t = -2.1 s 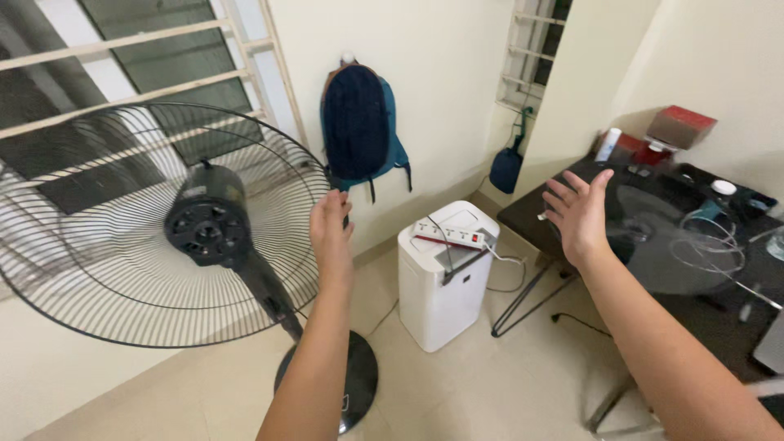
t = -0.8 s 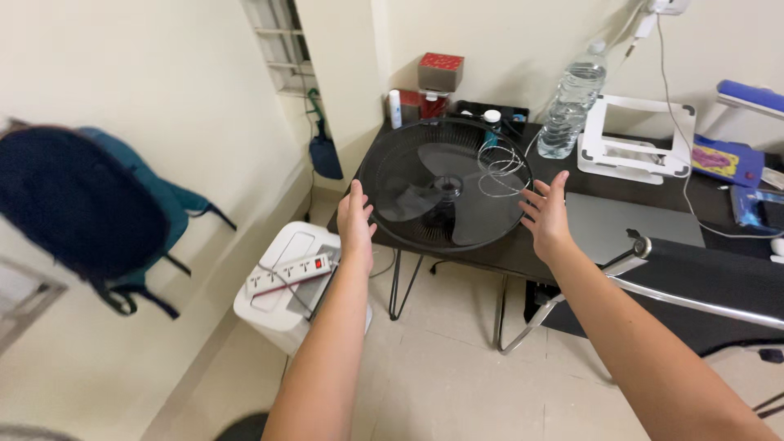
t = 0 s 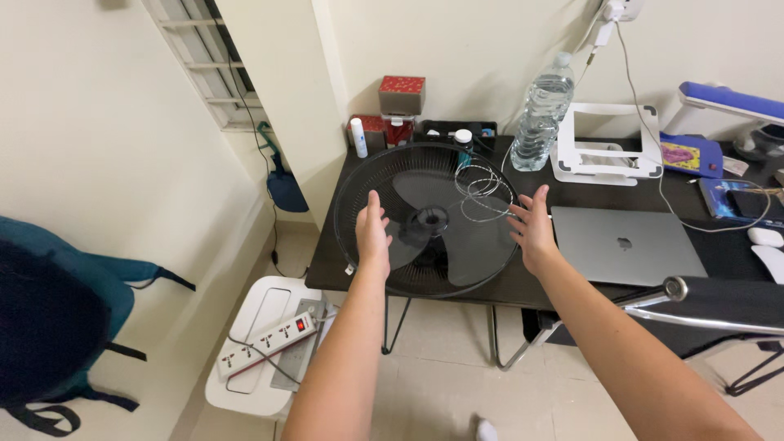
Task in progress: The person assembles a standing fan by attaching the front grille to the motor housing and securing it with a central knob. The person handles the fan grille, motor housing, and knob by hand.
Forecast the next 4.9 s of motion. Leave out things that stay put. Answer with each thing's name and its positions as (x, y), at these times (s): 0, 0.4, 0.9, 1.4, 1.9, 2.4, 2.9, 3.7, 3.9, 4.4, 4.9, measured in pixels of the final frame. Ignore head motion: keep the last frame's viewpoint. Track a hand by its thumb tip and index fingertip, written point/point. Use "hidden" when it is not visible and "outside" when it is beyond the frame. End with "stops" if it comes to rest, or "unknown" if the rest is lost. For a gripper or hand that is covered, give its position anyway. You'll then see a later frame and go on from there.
black plastic ring nut: hidden hidden hidden hidden hidden hidden hidden (434, 273) (437, 265) (420, 192) (376, 208)
left hand: (370, 196)/(375, 204) (399, 197)/(401, 207) (433, 237)/(426, 237) (443, 282)/(430, 257) (436, 291)/(423, 271) (434, 291)/(423, 276) (434, 296)/(425, 269) (428, 284)/(426, 273) (442, 270)/(436, 263) (412, 194)/(410, 193) (379, 200)/(383, 194)
right hand: (547, 189)/(523, 198) (527, 170)/(506, 184) (469, 195)/(466, 200) (449, 245)/(453, 227) (450, 246)/(455, 227) (453, 247)/(459, 231) (456, 247)/(461, 230) (459, 243)/(464, 226) (456, 242)/(462, 225) (454, 212)/(451, 206) (454, 194)/(445, 194)

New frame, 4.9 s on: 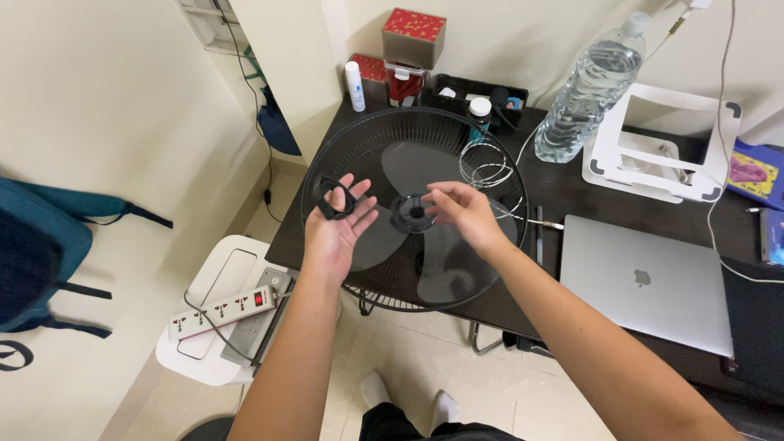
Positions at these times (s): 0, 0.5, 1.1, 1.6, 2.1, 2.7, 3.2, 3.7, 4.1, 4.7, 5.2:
black plastic ring nut: (333, 198) (340, 203) (383, 179) (344, 189) (252, 249) (155, 339) outside outside outside outside outside
left hand: (337, 190)/(348, 179) (340, 194)/(351, 182) (305, 186)/(330, 175) (228, 230)/(258, 208) (43, 397)/(86, 343) outside outside outside outside outside outside
right hand: (438, 193)/(429, 188) (379, 210)/(373, 178) (402, 174)/(393, 160) (365, 180)/(349, 172) (270, 233)/(255, 229) (175, 324)/(162, 316) outside/(120, 437) outside outside outside outside

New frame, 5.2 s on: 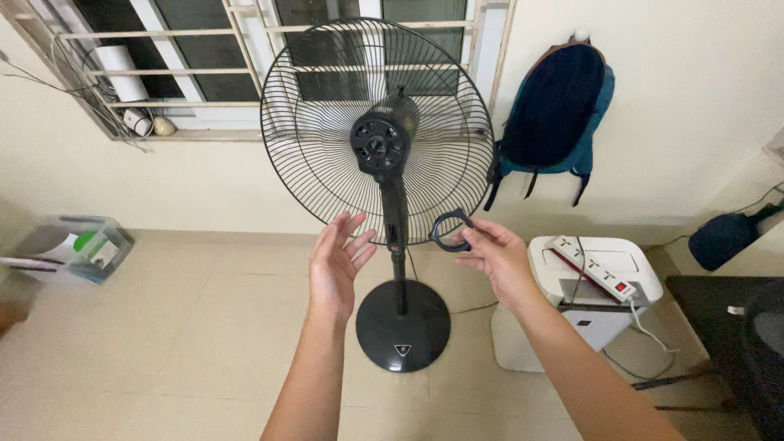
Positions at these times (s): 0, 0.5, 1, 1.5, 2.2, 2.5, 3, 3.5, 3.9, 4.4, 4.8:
black plastic ring nut: (452, 230) (413, 208) (397, 199) (404, 177) (413, 169) (397, 162) stops
left hand: (331, 227)/(348, 214) (332, 186)/(349, 181) (337, 170)/(355, 167) (395, 180)/(389, 156) (426, 182)/(400, 151) (415, 172)/(382, 148) (412, 176)/(377, 155) (415, 177)/(382, 152) stops
right hand: (470, 232)/(464, 224) (427, 209)/(426, 201) (412, 200)/(413, 191) (419, 181)/(419, 171) (424, 173)/(422, 162) (431, 166)/(428, 161) (467, 128)/(469, 113) (430, 141)/(440, 99) (428, 107)/(436, 60) (449, 70)/(451, 17) (452, 68)/(452, 54)

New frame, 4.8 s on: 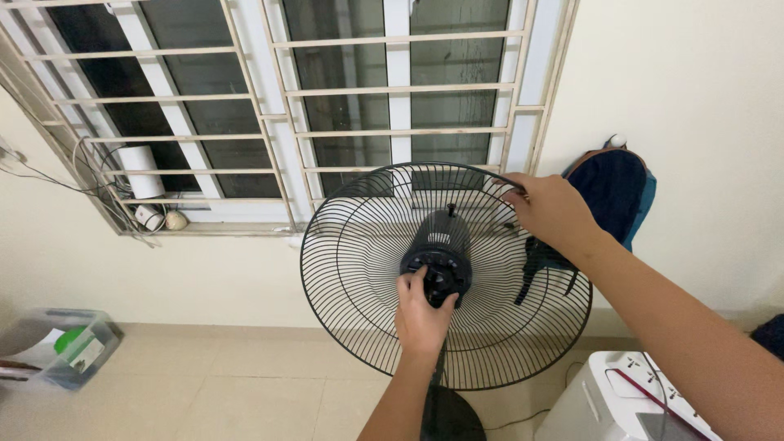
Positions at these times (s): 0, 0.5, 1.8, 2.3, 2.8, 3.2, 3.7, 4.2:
left hand: (456, 297)/(422, 268) (457, 296)/(421, 268) (459, 294)/(429, 267) (464, 277)/(427, 270) (461, 283)/(429, 274) (458, 286)/(426, 274) (458, 290)/(429, 271) (457, 293)/(432, 269)
right hand: (503, 194)/(500, 178) (508, 192)/(507, 178) (519, 193)/(518, 179) stops

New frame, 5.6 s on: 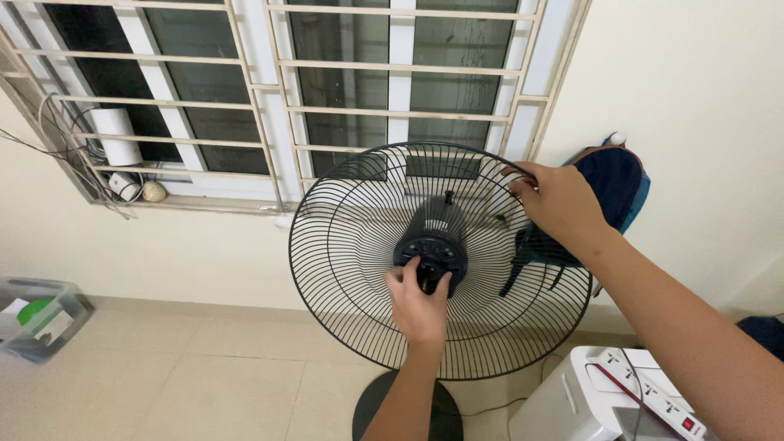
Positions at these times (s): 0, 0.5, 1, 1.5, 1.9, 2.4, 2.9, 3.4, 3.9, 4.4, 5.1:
left hand: (449, 276)/(415, 258) (448, 277)/(418, 255) (442, 281)/(424, 254) (452, 283)/(425, 251) (450, 279)/(412, 259) (437, 287)/(428, 258) (444, 280)/(417, 256) (440, 288)/(433, 252) (421, 255)/(414, 280) (446, 271)/(407, 261) (435, 258)/(395, 256)

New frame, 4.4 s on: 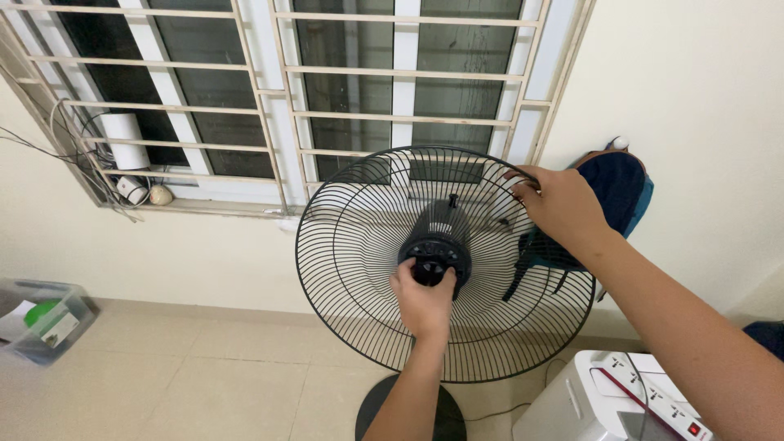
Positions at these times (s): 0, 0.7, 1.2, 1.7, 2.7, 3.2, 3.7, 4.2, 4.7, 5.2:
left hand: (452, 274)/(414, 265) (441, 261)/(402, 259) (430, 262)/(429, 263) (446, 266)/(417, 262) (432, 253)/(408, 270) (416, 254)/(429, 264) (400, 258)/(425, 264) (385, 274)/(417, 278) (410, 263)/(419, 272) (438, 260)/(418, 263)

